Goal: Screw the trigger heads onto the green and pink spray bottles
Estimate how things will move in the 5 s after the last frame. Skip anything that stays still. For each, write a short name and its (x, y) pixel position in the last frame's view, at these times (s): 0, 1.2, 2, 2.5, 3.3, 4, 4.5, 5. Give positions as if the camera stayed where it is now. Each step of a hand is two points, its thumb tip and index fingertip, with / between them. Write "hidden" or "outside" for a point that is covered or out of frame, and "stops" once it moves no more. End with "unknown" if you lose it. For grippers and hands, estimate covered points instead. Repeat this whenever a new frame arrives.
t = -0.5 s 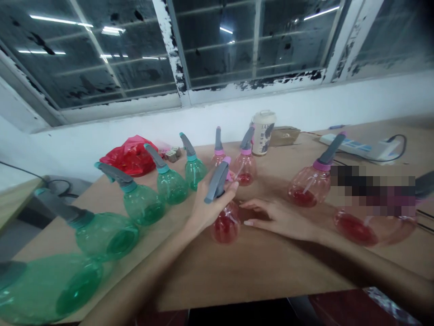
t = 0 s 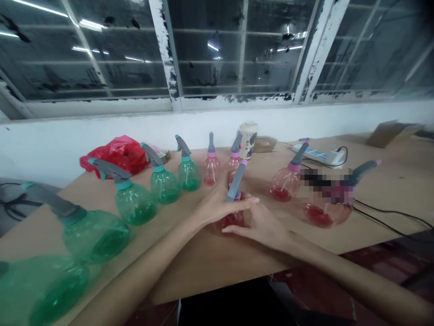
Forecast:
pink spray bottle: (231, 210) (258, 171) stops
pink spray bottle: (288, 179) (288, 179) (293, 174) (285, 186) (234, 208) (230, 204) (226, 201) (224, 200)
left hand: (256, 202)/(244, 169) (208, 280)/(214, 251) (297, 186)/(280, 159) (296, 193)/(279, 175) (252, 190)/(240, 169) (237, 183)/(238, 173) (232, 184)/(233, 182) (231, 183)/(229, 183)
right hand: (227, 229)/(231, 200) (255, 176)/(262, 169) (302, 237)/(294, 231) (318, 240)/(312, 232) (233, 238)/(228, 194) (233, 233)/(226, 198) (238, 226)/(228, 205) (235, 210)/(227, 205)

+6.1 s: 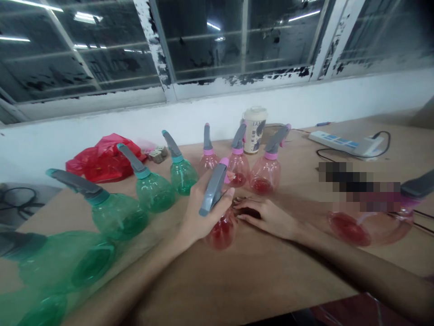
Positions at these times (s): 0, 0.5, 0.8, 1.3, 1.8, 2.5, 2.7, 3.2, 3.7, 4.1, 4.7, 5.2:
left hand: (232, 191)/(233, 179) (231, 190)/(233, 185) (232, 193)/(228, 200) (234, 194)/(234, 180) (234, 195)/(235, 180) (236, 195)/(234, 200) unknown

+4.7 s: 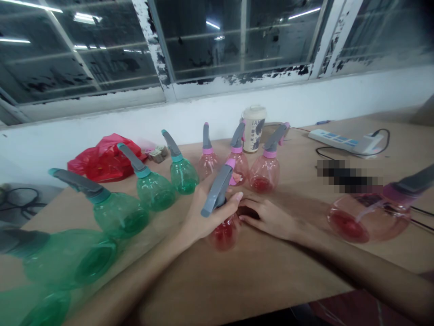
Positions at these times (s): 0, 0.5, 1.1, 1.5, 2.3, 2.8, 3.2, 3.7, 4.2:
pink spray bottle: (222, 221) (223, 221) (222, 222) (221, 225) (242, 224) (305, 191) (304, 180) stops
left hand: (240, 195)/(240, 181) (240, 195)/(239, 180) (241, 194)/(237, 187) (240, 195)/(236, 193) (255, 215)/(241, 175) (240, 240)/(235, 218) (236, 232)/(233, 217) (231, 226)/(230, 213) (228, 225)/(228, 212)
right hand: (241, 218)/(233, 208) (241, 219)/(233, 208) (241, 219)/(233, 208) (241, 219)/(232, 207) (232, 257)/(235, 209) (294, 201)/(308, 183) (299, 185)/(308, 169) (402, 244)/(389, 224) (367, 215)/(385, 192)

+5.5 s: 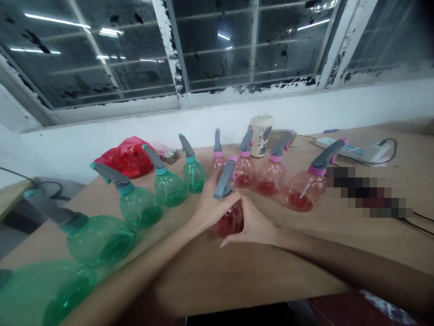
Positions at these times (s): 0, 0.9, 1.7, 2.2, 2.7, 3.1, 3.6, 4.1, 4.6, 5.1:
pink spray bottle: (228, 211) (236, 211) stops
left hand: (236, 191)/(240, 174) (247, 187)/(245, 184) (248, 187)/(250, 175) (249, 187)/(249, 178) (249, 185)/(250, 175) (248, 186)/(249, 175) (248, 186)/(249, 175) (247, 186)/(244, 186) (249, 185)/(249, 173) (249, 186)/(249, 173)
right hand: (224, 245)/(226, 192) (233, 246)/(233, 187) (231, 242)/(234, 189) (232, 243)/(233, 190) (232, 243)/(233, 189) (232, 243)/(234, 187) (232, 244)/(234, 186) (233, 246)/(232, 191) (233, 241)/(233, 189) (233, 242)/(233, 188)

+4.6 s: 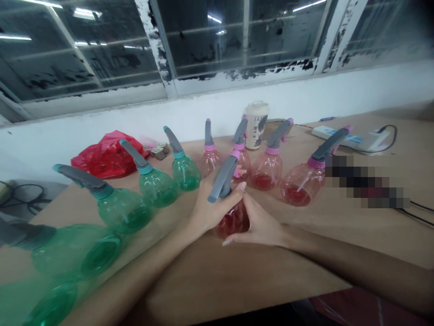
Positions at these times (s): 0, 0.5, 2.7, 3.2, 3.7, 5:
pink spray bottle: (229, 212) (230, 211) (364, 207) (357, 211) stops
green spray bottle: (26, 302) (26, 302) (26, 302) (13, 308) outside (236, 207)
right hand: (227, 245)/(226, 187) (227, 245)/(225, 186) (348, 229)/(361, 195) unknown

